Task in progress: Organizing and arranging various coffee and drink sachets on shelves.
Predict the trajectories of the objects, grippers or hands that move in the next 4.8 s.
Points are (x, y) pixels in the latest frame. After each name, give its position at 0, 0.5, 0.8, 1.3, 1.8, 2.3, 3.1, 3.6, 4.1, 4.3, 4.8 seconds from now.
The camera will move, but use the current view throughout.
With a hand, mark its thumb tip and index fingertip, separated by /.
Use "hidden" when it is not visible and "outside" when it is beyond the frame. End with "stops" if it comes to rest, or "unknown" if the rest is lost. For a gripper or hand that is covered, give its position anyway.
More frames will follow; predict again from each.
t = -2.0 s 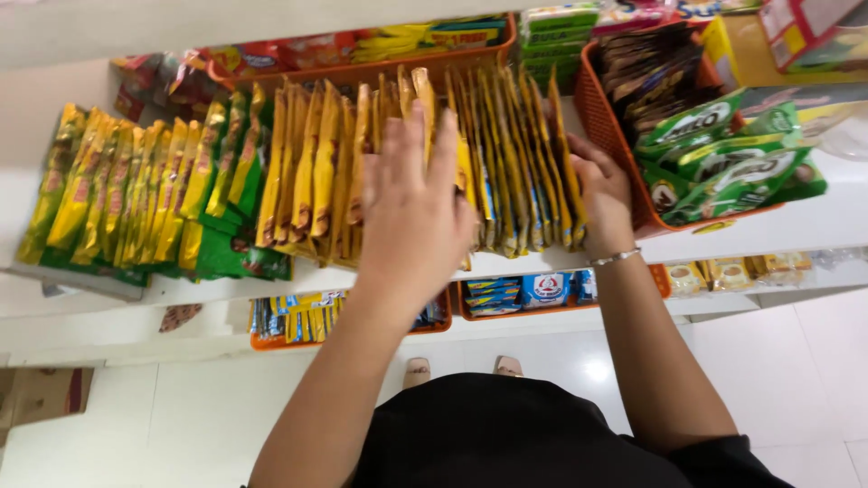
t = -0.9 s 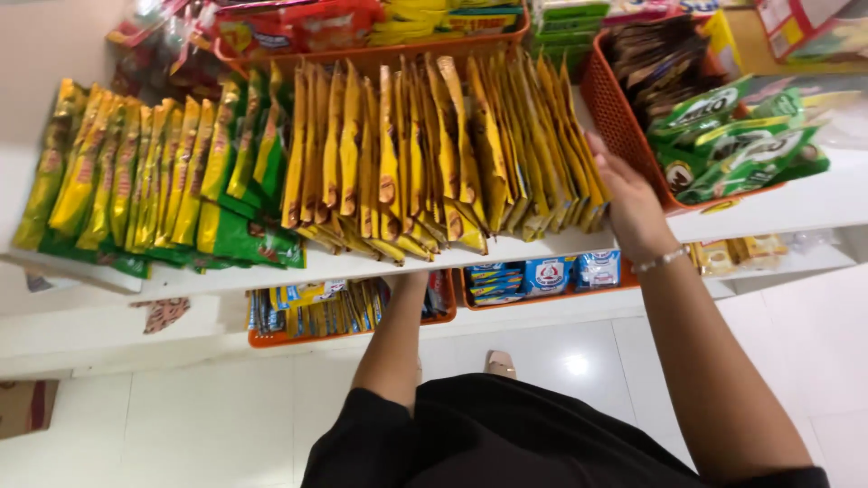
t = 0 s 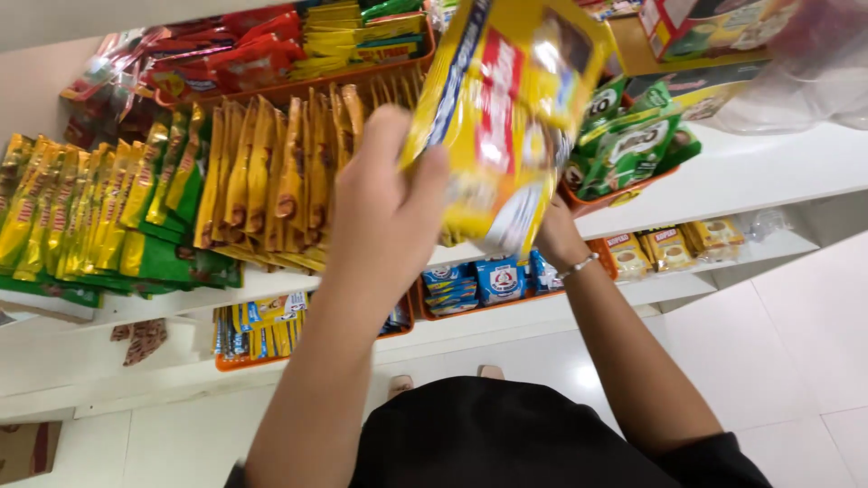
yellow Nescafe sachet with blue edge: (505, 115) (488, 142) stops
yellow Nescafe sachet with blue edge: hidden hidden hidden hidden (260, 329) (411, 296) (483, 107) (521, 136) stops
left hand: (439, 151)/(417, 138) (434, 165)/(421, 186) (153, 341)/(168, 352) (251, 292)/(235, 291) (251, 324)/(250, 319) (337, 338)/(353, 286) (495, 139)/(481, 97) (336, 360)/(330, 363) (271, 285)/(247, 287) (274, 282)/(262, 275) (190, 470)/(204, 463)
right hand: (528, 191)/(516, 183) (515, 183)/(510, 165) (513, 163)/(496, 151) (521, 170)/(509, 155) (529, 179)/(520, 162) (528, 190)/(520, 174) (500, 217)/(524, 161) (488, 238)/(520, 170) (507, 242)/(540, 189) (506, 252)/(533, 198) (505, 251)/(534, 188)

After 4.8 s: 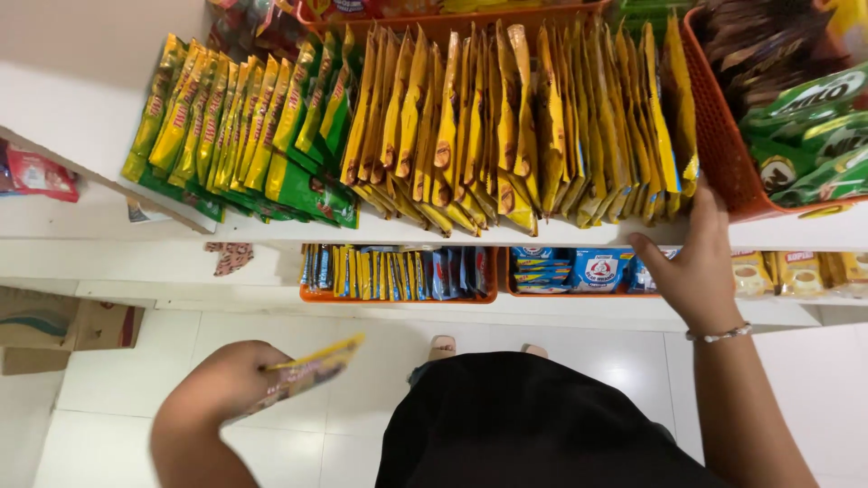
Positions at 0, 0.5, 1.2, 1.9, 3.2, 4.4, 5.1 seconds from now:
yellow Nescafe sachet with blue edge: (301, 374) (719, 182) (716, 155) (702, 36) (734, 73) stops
orange basket of Milo and Kopiko sachets: (787, 111) (787, 111) (787, 111) (783, 120) (811, 148) (811, 130) (811, 130)
left hand: (275, 382)/(286, 379) (674, 174)/(662, 169) (735, 66)/(707, 50) (700, 81)/(698, 30) (648, 297)/(625, 309) (395, 394)/(396, 393) (358, 402)/(363, 365)
right hand: (633, 238)/(695, 173) (628, 260)/(675, 192) (639, 255)/(678, 195) (782, 228)/outside (803, 249)/(861, 233) (525, 245)/(509, 234) (541, 289)/(515, 286)

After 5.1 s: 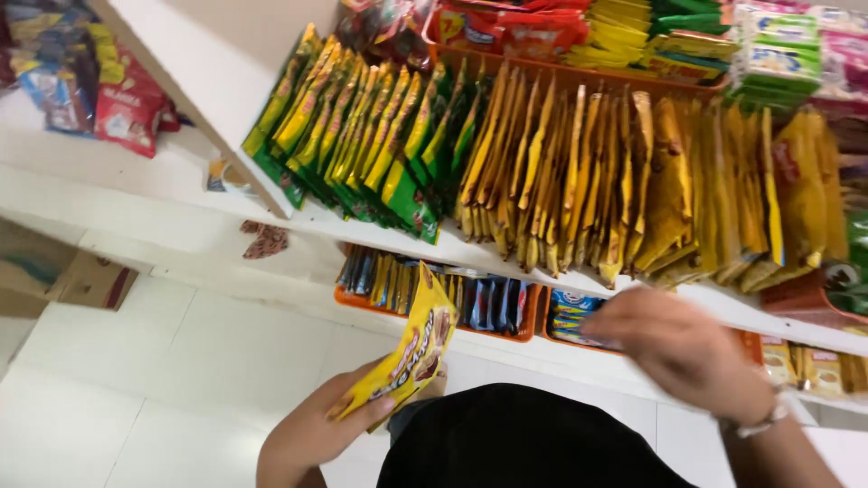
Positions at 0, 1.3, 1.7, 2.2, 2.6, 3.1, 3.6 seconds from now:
yellow and brown coffee sachet: (410, 352) (702, 184) (658, 283) (763, 258) (704, 172) (655, 195) hidden
left hand: (394, 402)/(400, 366) (672, 283)/(683, 202) (659, 276)/(676, 231) (710, 323)/(765, 281) (722, 264)/(724, 199) (641, 268)/(641, 228) (710, 273)/(710, 209)
right hand: (617, 334)/(594, 326) (712, 256)/(729, 227) (760, 271)/(832, 167) (806, 237)/(792, 209) (756, 119)/(696, 128) (668, 134)/(641, 149) (668, 160)/(658, 154)

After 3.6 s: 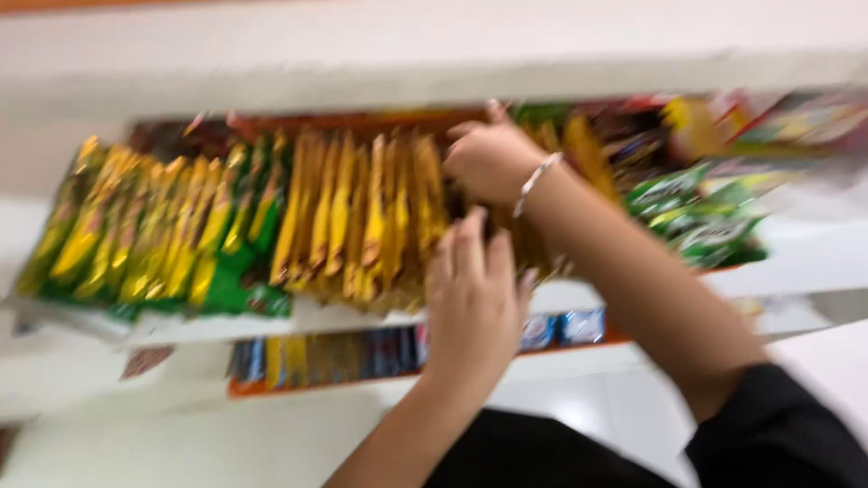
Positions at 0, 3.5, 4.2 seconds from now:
left hand: (521, 281)/(498, 228) outside (286, 448)/(285, 429)
right hand: (478, 183)/(468, 180) outside (422, 370)/(417, 368)

